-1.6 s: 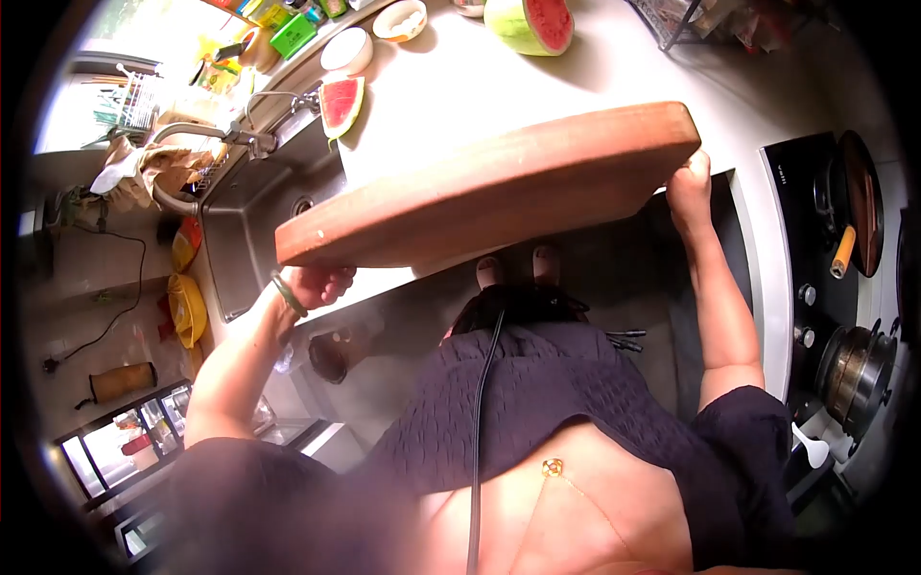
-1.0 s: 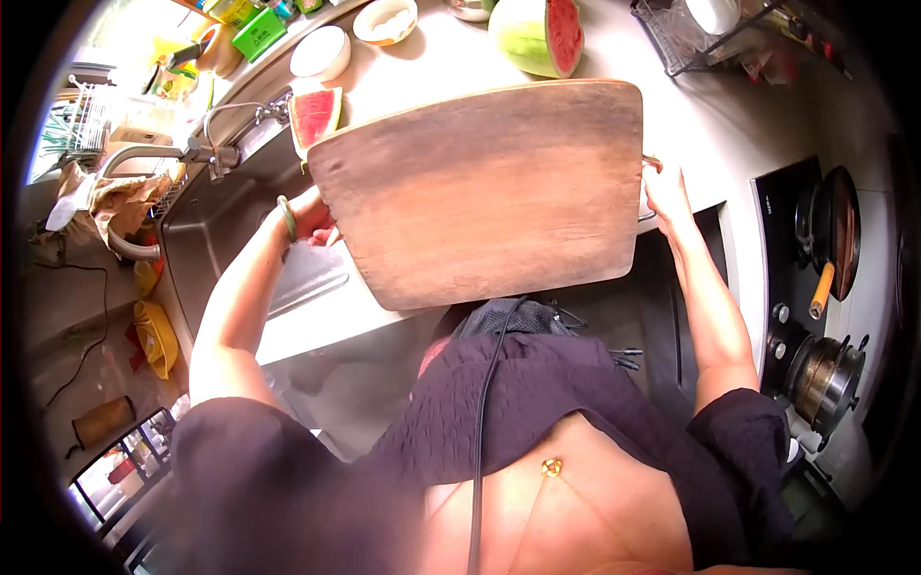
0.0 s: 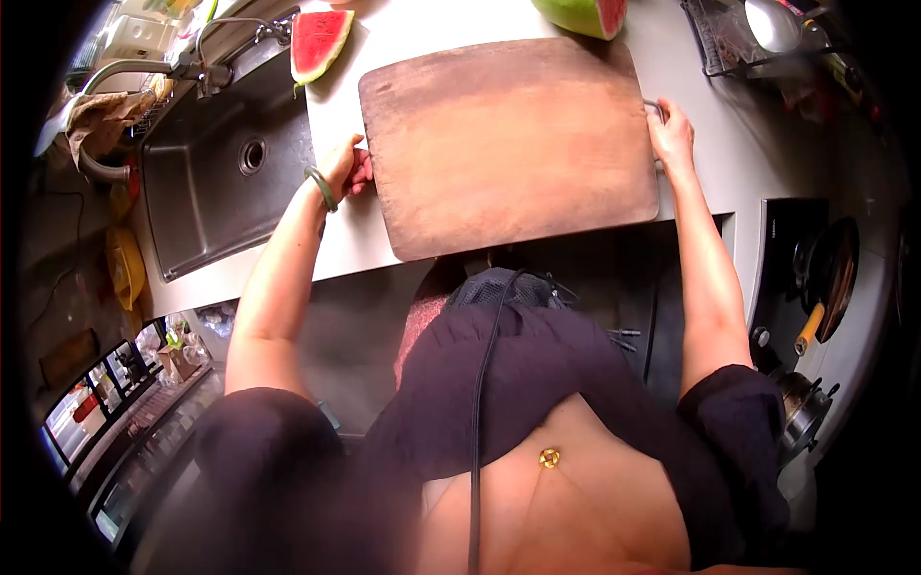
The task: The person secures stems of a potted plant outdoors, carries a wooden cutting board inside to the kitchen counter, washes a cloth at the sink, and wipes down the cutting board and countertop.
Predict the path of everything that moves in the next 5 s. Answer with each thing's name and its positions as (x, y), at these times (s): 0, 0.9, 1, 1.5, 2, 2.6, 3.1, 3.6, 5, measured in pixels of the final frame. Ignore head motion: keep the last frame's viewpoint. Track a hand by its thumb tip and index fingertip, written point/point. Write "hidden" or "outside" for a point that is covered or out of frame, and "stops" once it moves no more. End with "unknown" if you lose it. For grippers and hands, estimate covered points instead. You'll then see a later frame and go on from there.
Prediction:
wooden cutting board: (511, 147) (495, 136) stops
metal faucet lever: (214, 79) (214, 79) (214, 79) (214, 79) (214, 79) (214, 75) hidden hidden (188, 99)
left hand: (359, 134)/(364, 170) (291, 242)/(319, 258) (284, 247)/(311, 264) (241, 245)/(258, 266) (179, 253)/(194, 237) (189, 205)/(222, 175) (214, 160)/(230, 149) (216, 166)/(233, 143) (235, 175)/(238, 169)
right hand: (653, 114)/(661, 99) (573, 193)/(557, 164) (551, 218)/(546, 175) (308, 253)/(300, 201) (212, 189)/(214, 172) (204, 90)/(208, 70) (205, 167)/(212, 152) (235, 150)/(234, 151) (196, 128)/(210, 123)

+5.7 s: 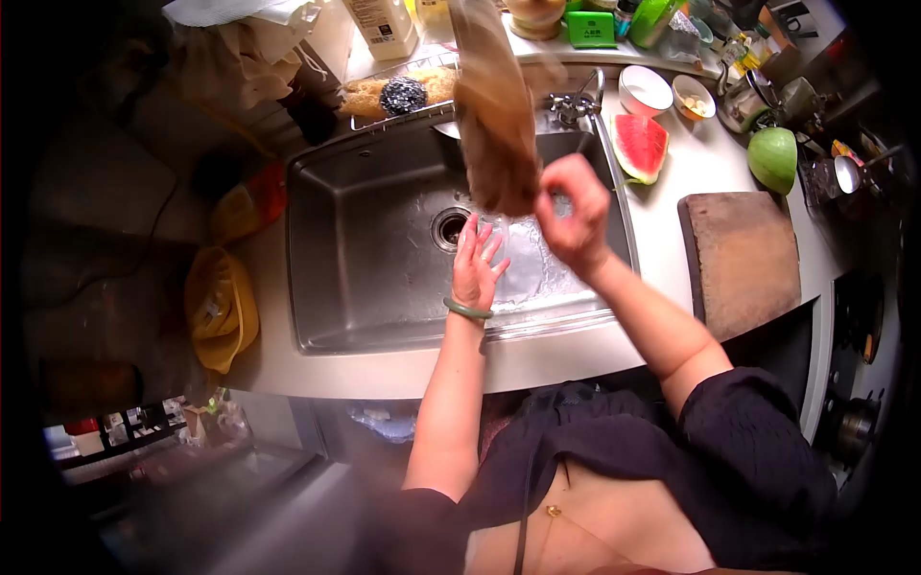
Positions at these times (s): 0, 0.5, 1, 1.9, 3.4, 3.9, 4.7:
brown patterned dishcloth: (497, 129) (484, 242) (523, 246) (514, 244) hidden hidden (544, 244)
left hand: (473, 233)/(481, 222) (469, 241)/(488, 228) (497, 237)/(518, 226) (521, 250)/(505, 213) (505, 261)/(497, 259) (518, 258)/(517, 256) (453, 238)/(480, 224)
right hand: (538, 193)/(543, 189) (482, 260)/(483, 251) (502, 142)/(509, 123) (517, 230)/(507, 237) (496, 260)/(498, 266) (487, 257)/(507, 264) (617, 240)/(603, 233)

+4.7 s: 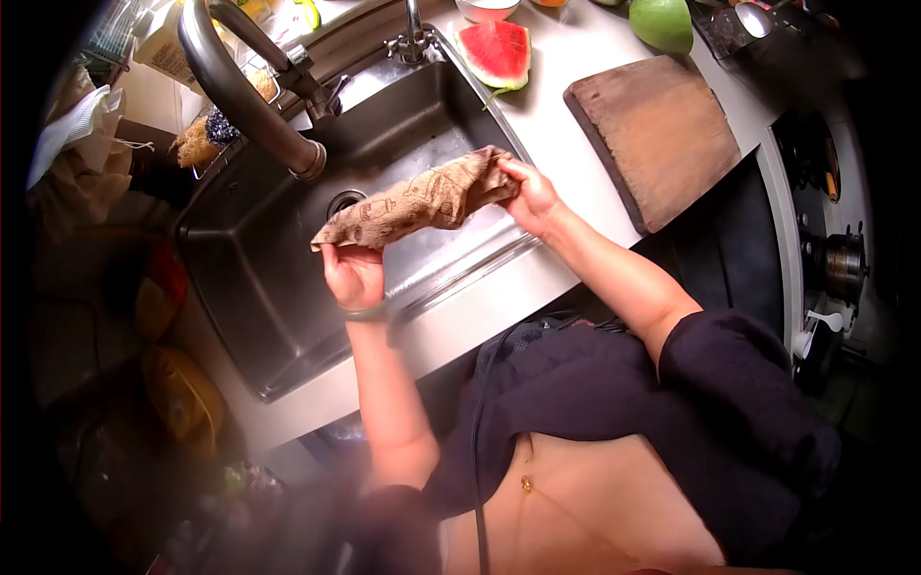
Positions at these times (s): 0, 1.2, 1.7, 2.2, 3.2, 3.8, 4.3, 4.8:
brown patterned dishcloth: (417, 201) (544, 156) (468, 282) (536, 282) (653, 281) (607, 193) (526, 149) (551, 228)
left hand: (324, 238)/(344, 211) (434, 260)/(439, 250) (350, 289)/(343, 276) (316, 325)/(314, 312) unknown
right hand: (499, 163)/(481, 161) (543, 169)/(542, 128) (513, 333)/(473, 308) (362, 348)/(356, 342) (662, 274)/(655, 266) (611, 222)/(602, 200) (524, 197)/(510, 184) (567, 253)/(553, 241)

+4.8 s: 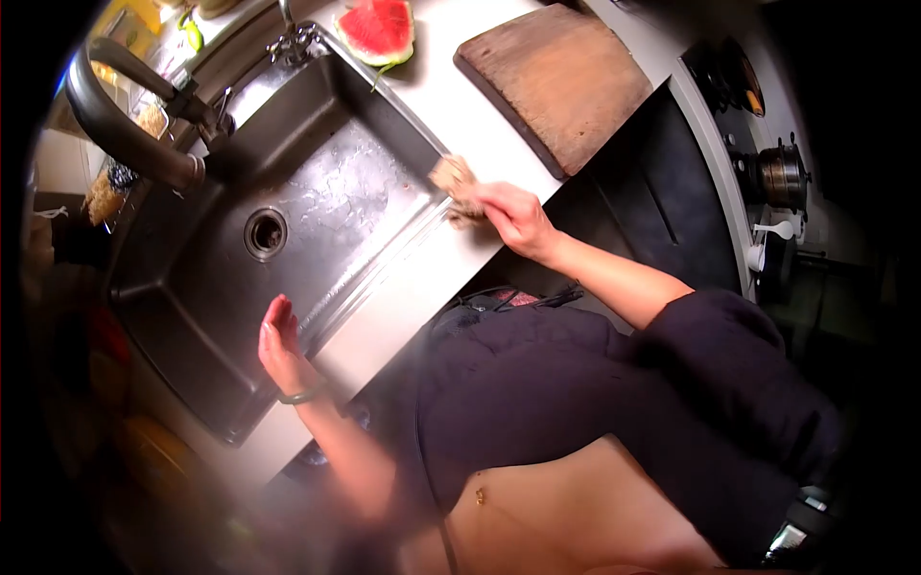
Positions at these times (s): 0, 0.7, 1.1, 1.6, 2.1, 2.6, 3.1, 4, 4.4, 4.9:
brown patterned dishcloth: (458, 190) (535, 197) (524, 144) (491, 164) (452, 188) (492, 107) (538, 167) (462, 69) (547, 176) (478, 219)
left hand: (266, 320)/(278, 300) (288, 328)/(298, 310) (287, 323)/(295, 308) (295, 318)/(300, 303) (439, 179)/(424, 154) (515, 122)/(494, 105) (555, 190)/(551, 170) (471, 85)/(472, 70) (551, 192)/(555, 179) (472, 238)/(453, 211)
right hand: (481, 212)/(463, 203) (550, 197)/(552, 194) (530, 170)/(527, 156) (541, 182)/(542, 180) (531, 173)/(524, 140) (575, 125)/(573, 95) (573, 127)/(569, 98) (570, 123)/(565, 93) (571, 125)/(567, 96) (576, 125)/(573, 95)

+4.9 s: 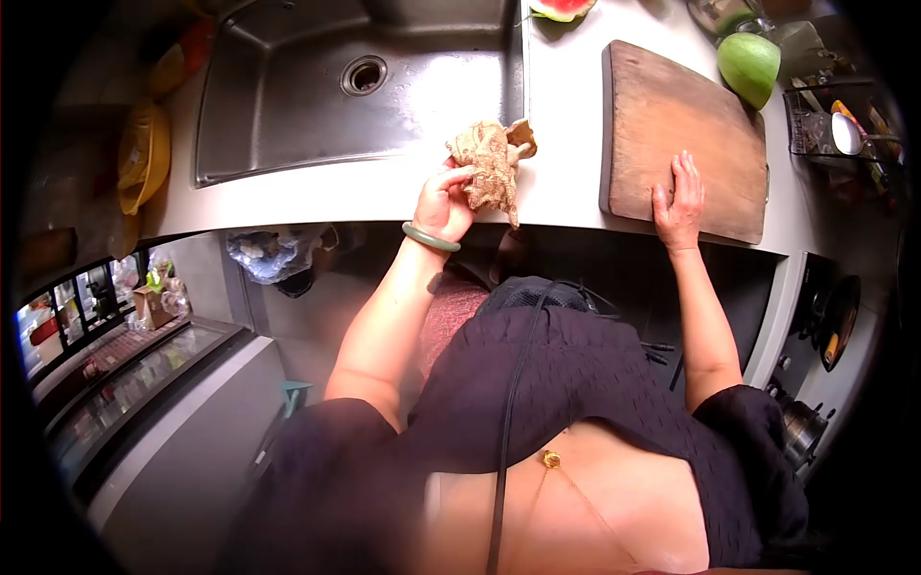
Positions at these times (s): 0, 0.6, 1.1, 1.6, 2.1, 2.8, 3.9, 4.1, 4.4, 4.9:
brown patterned dishcloth: (491, 162) (553, 136) (234, 172) (259, 140) (375, 41) hidden hidden hidden hidden hidden
left hand: (469, 170)/(479, 140) (554, 198)/(571, 171) (243, 193)/(234, 171) (238, 140)/(241, 133) (359, 29)/(371, 24) (371, 34)/(404, 42) (365, 65)/(373, 59) (372, 64)/(373, 71) (346, 55)/(366, 63) (371, 63)/(379, 46)
right hand: (660, 185)/(678, 158) (664, 189)/(679, 157) (664, 187)/(676, 152) (619, 122)/(623, 82) outside (358, 44)/(373, 45) (379, 57)/(364, 66) (365, 59)/(351, 70) (358, 62)/(352, 78) (387, 49)/(371, 51)

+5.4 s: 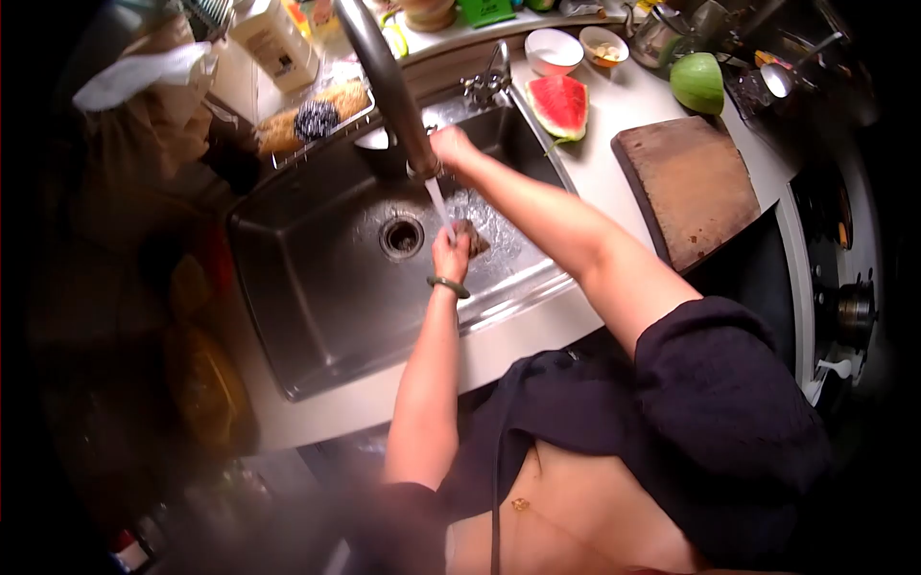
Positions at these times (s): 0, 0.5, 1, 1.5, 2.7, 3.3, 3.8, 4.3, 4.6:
brown patterned dishcloth: (469, 239) (447, 231) hidden hidden (421, 261) (443, 248) (478, 255) (463, 319) (437, 286)
metal faucet lever: (430, 134) (418, 118) stops
left hand: (466, 235)/(458, 226) (439, 229)/(427, 213) (441, 245)/(436, 236) (443, 252)/(435, 249) (435, 271)/(442, 255) (409, 245)/(410, 253) (423, 253)/(435, 235) (416, 260)/(465, 234) (329, 282)/(395, 260)
right hand: (416, 139)/(424, 160) (438, 208)/(432, 232) (435, 237)/(436, 250) (426, 240)/(438, 243) (421, 252)/(436, 242) (460, 238)/(466, 236) (445, 261)/(425, 220) (470, 267)/(419, 276) (480, 285)/(472, 310)

